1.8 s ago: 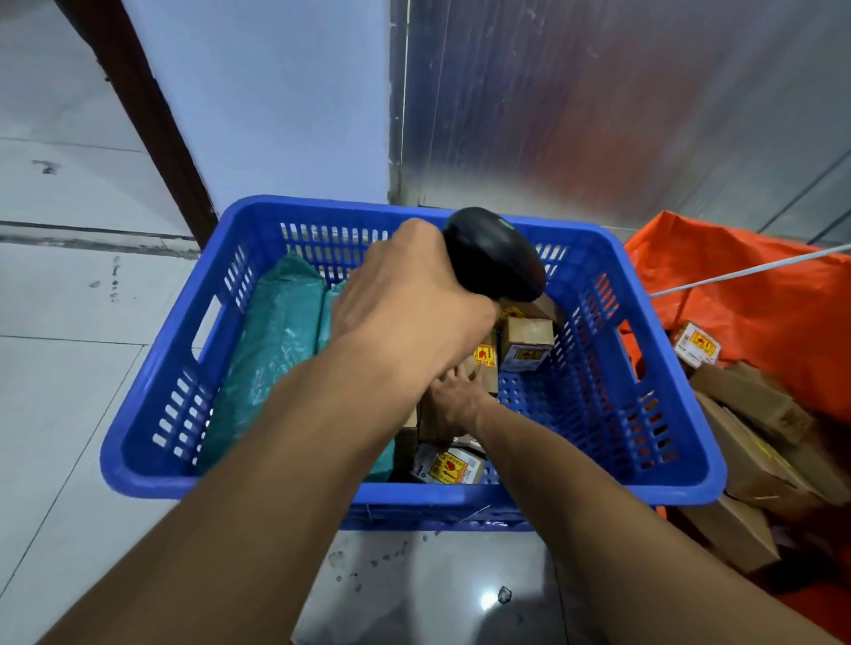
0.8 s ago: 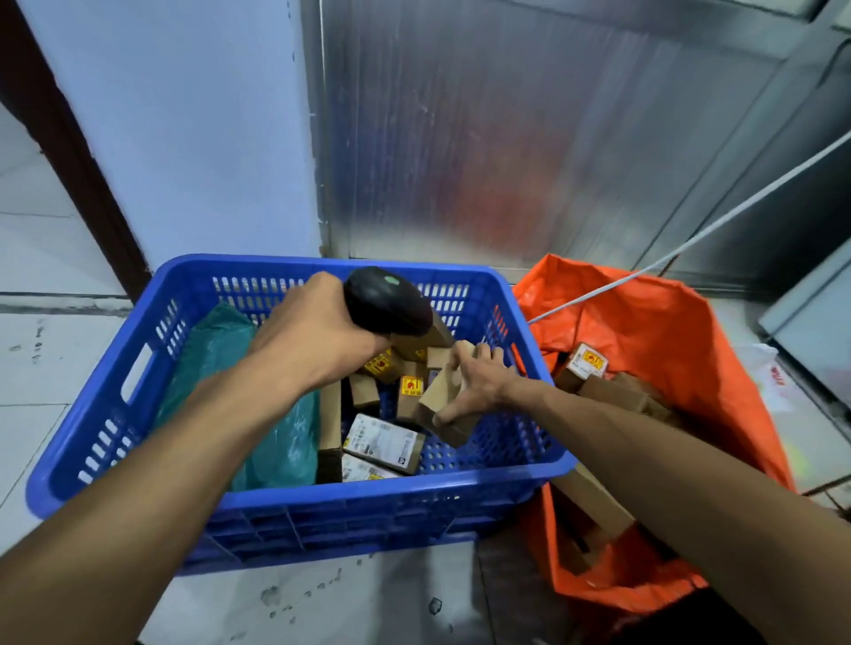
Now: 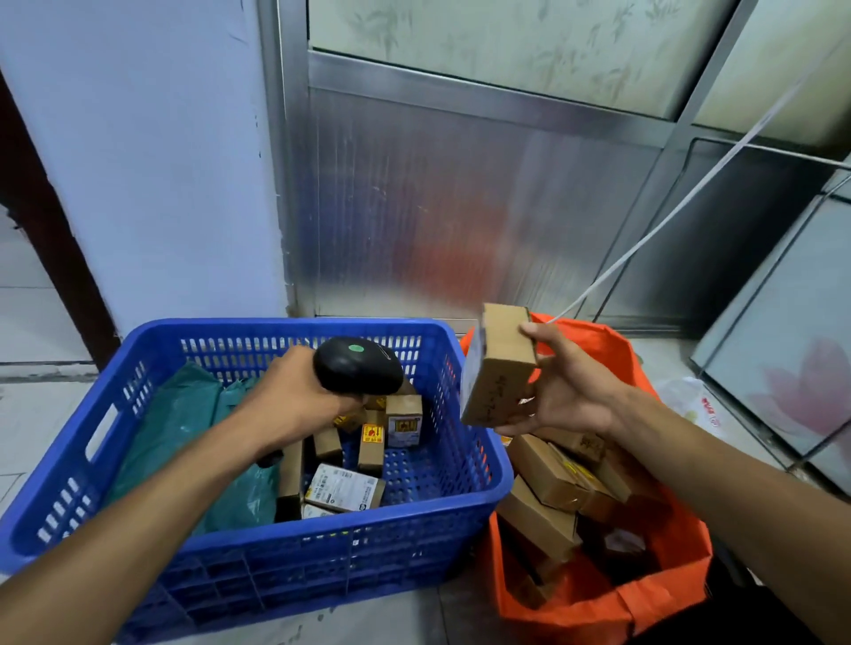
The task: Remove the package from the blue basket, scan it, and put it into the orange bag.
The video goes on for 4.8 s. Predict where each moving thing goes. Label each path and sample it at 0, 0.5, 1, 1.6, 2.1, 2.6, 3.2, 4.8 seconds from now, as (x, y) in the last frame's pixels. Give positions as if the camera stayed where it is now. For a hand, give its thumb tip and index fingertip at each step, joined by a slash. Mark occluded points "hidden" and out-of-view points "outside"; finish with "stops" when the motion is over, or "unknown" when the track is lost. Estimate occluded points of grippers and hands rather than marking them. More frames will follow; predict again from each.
black barcode scanner: (356, 368) (380, 371) (398, 387) (395, 388) (384, 384) (393, 394) (397, 399) (321, 349)
brown box with large white label: (499, 366) (521, 363) (514, 368) (505, 373) (547, 374) (611, 446) (592, 459) (589, 464)
left hand: (362, 404)/(357, 389) (398, 411)/(400, 393) (416, 428)/(419, 417) (414, 428)/(417, 422) (401, 426)/(404, 411) (409, 433)/(414, 416) (416, 436)/(417, 415) (328, 384)/(325, 382)
right hand: (517, 341)/(489, 364) (558, 338)/(492, 348) (547, 342)/(482, 356) (534, 346)/(478, 359) (572, 356)/(542, 370) (579, 424)/(626, 446) (572, 443)/(595, 444) (290, 483)/(299, 486)

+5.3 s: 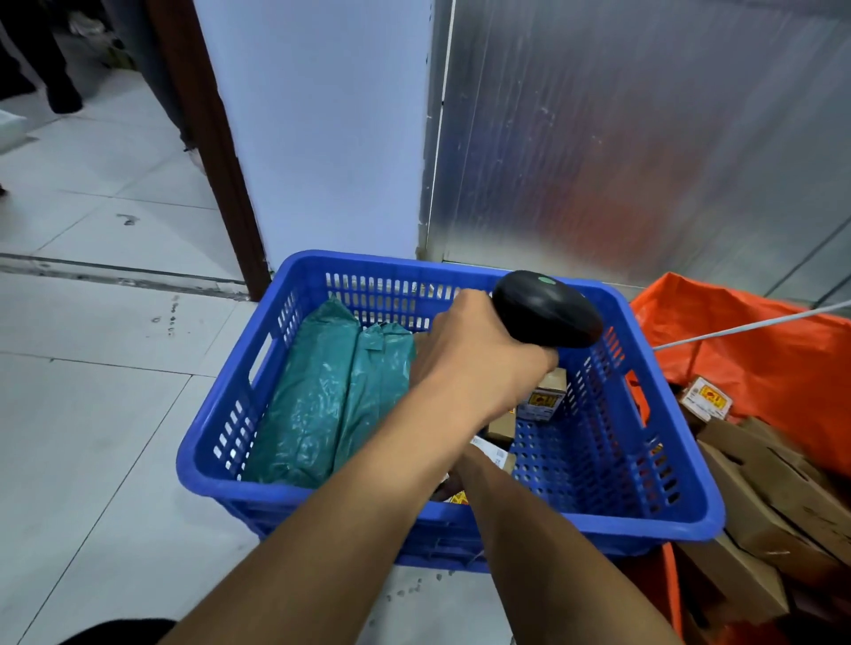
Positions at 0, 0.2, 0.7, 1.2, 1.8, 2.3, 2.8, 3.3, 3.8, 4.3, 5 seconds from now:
black barcode scanner: (545, 311) (548, 313) (516, 284) (526, 309) (534, 313) (547, 325) (557, 340) (559, 360) (553, 357) (554, 359) (555, 369)
flat brown box with barcode label and yellow sticker: (440, 444) (444, 442) (455, 439) (475, 444) (554, 411) (563, 440) (576, 425) (592, 364) (586, 370) (585, 374) (659, 359)
left hand: (555, 360)/(536, 350) (552, 364)/(537, 351) (532, 336)/(514, 327) (545, 361)/(530, 348) (564, 373)/(535, 353) (573, 382)/(550, 358) (565, 396)/(565, 371) (568, 411)/(571, 402) (564, 402)/(555, 391) (566, 406)/(554, 394) (564, 415)/(558, 405)

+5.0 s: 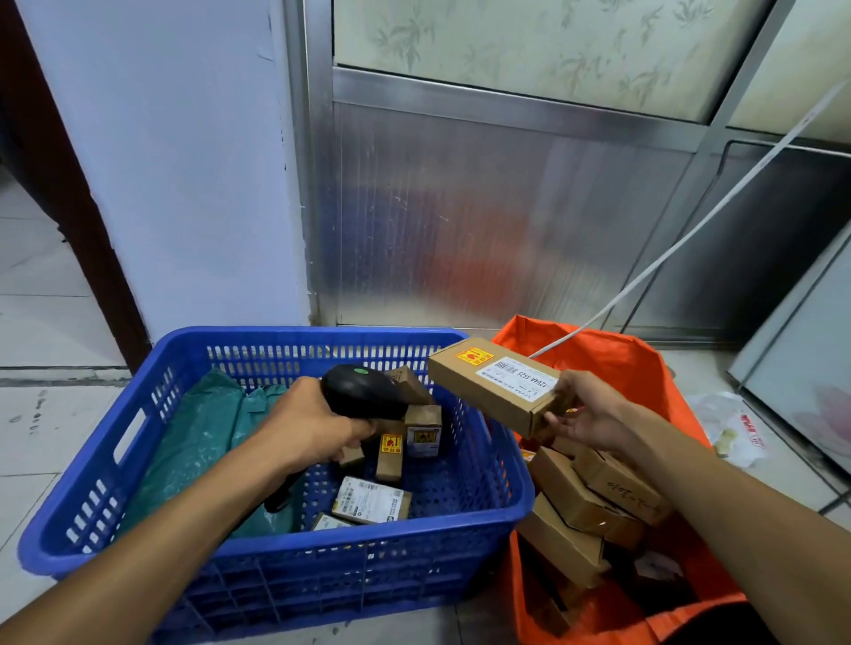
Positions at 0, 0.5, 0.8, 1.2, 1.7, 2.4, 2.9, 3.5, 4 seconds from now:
black barcode scanner: (360, 395) (367, 402) (374, 407) (376, 408) (370, 402) (331, 371) (305, 383) (320, 379) (308, 354)
flat brown box with barcode label and yellow sticker: (497, 384) (574, 410) (613, 432) (623, 445) (604, 430) stops
flat brown box with handwriting and yellow sticker: (410, 388) (410, 388) (410, 388) (410, 388) (410, 388) (410, 388) (387, 389) (396, 396) (391, 424)
left hand: (369, 429)/(366, 422) (375, 439)/(371, 429) (373, 451)/(373, 439) (375, 448)/(375, 438) (372, 436)/(370, 430) (342, 403)/(332, 399) (317, 407)/(308, 413) (335, 399)/(327, 389) (318, 386)/(312, 384)
right hand: (552, 393)/(545, 394) (634, 420)/(629, 427) (657, 433)/(648, 437) (663, 450)/(652, 444) (601, 410)/(598, 410) (447, 415)/(449, 412) (391, 388)/(409, 371) (390, 372)/(399, 377) (399, 416)/(408, 415)

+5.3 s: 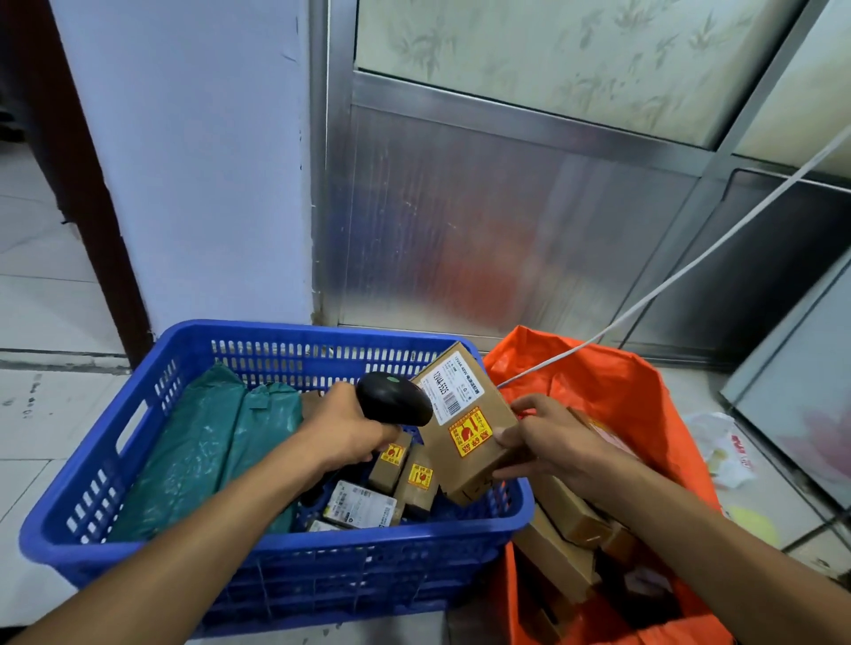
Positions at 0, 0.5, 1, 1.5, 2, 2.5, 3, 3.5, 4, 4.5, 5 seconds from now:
black barcode scanner: (392, 400) (403, 403) (403, 410) (402, 409) (402, 409) (399, 407) (403, 412) (400, 410) (400, 407) (388, 392) (363, 380)
flat brown box with handwriting and yellow sticker: (468, 422) (460, 427) (471, 433) (468, 435) (495, 423) (582, 428) (579, 459) (554, 445) (529, 456) (530, 448) (531, 441)
left hand: (389, 441)/(390, 427) (403, 438)/(403, 421) (404, 446)/(405, 426) (402, 444)/(399, 426) (400, 446)/(399, 431) (396, 447)/(398, 433) (398, 452)/(402, 438) (395, 448)/(396, 431) (398, 444)/(398, 423) (383, 431)/(383, 429) (367, 417)/(356, 409)
right hand: (497, 439)/(501, 414) (491, 433)/(489, 403) (504, 434)/(499, 409) (500, 437)/(494, 412) (548, 409)/(544, 409) (644, 419)/(646, 426) (600, 443)/(608, 448) (572, 442)/(576, 442) (544, 445)/(548, 449) (499, 422)/(486, 429) (404, 498)/(411, 514)

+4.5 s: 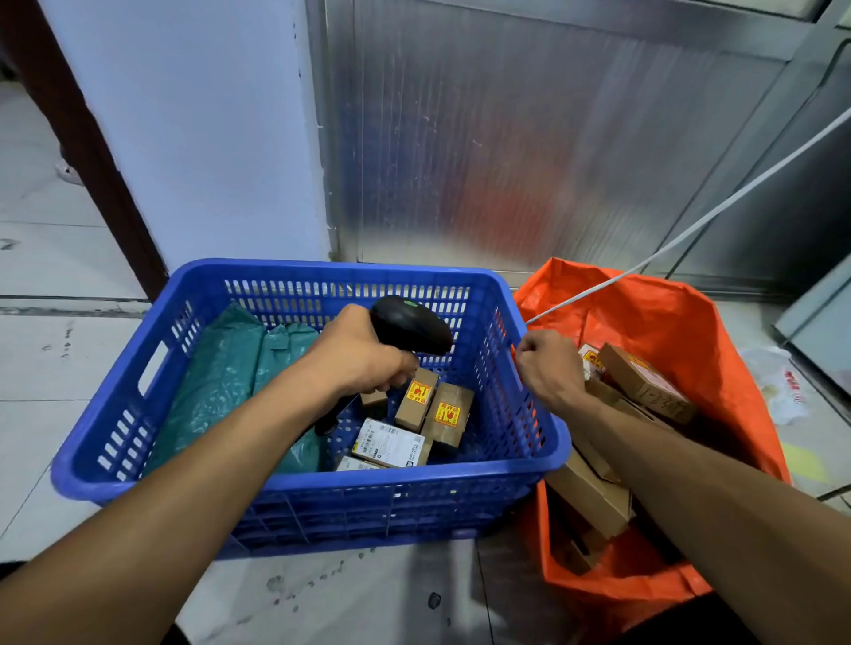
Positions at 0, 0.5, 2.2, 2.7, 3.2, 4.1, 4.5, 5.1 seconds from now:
black barcode scanner: (410, 327) (381, 315) hidden hidden hidden (393, 332) (403, 336) (408, 337)
small box with yellow sticker on white label: (358, 465) (358, 465) (358, 465) hidden hidden (376, 500) (428, 438) (462, 380)
left hand: (405, 369)/(405, 367) (387, 355)/(375, 346) unknown
right hand: (533, 359)/(519, 367) (431, 438)/(439, 453) unknown

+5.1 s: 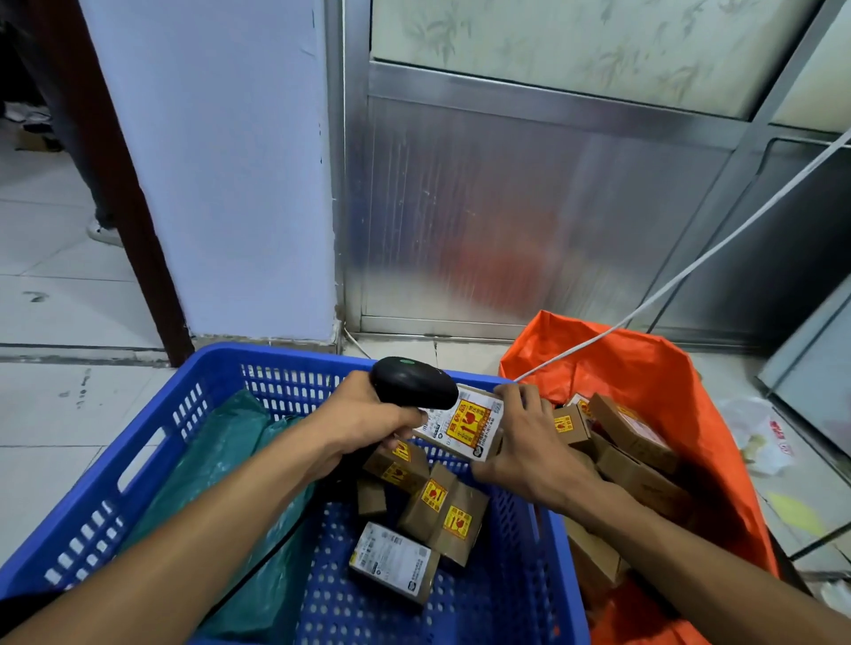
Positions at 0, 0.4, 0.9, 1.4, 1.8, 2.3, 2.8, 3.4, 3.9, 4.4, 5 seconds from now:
small box with yellow sticker on white label: (459, 423) (470, 423) (468, 429) (509, 416) (604, 422) (645, 432) (643, 440) (642, 443) (618, 439) stops
right hand: (466, 463)/(490, 388) (477, 463)/(500, 385) (478, 472)/(495, 392) (523, 448)/(536, 385) (610, 429)/(633, 416) (637, 443)/(687, 428) (635, 434)/(657, 450) (654, 454)/(690, 442) (610, 396)/(606, 395) (441, 494)/(447, 499) (406, 585)/(425, 542)

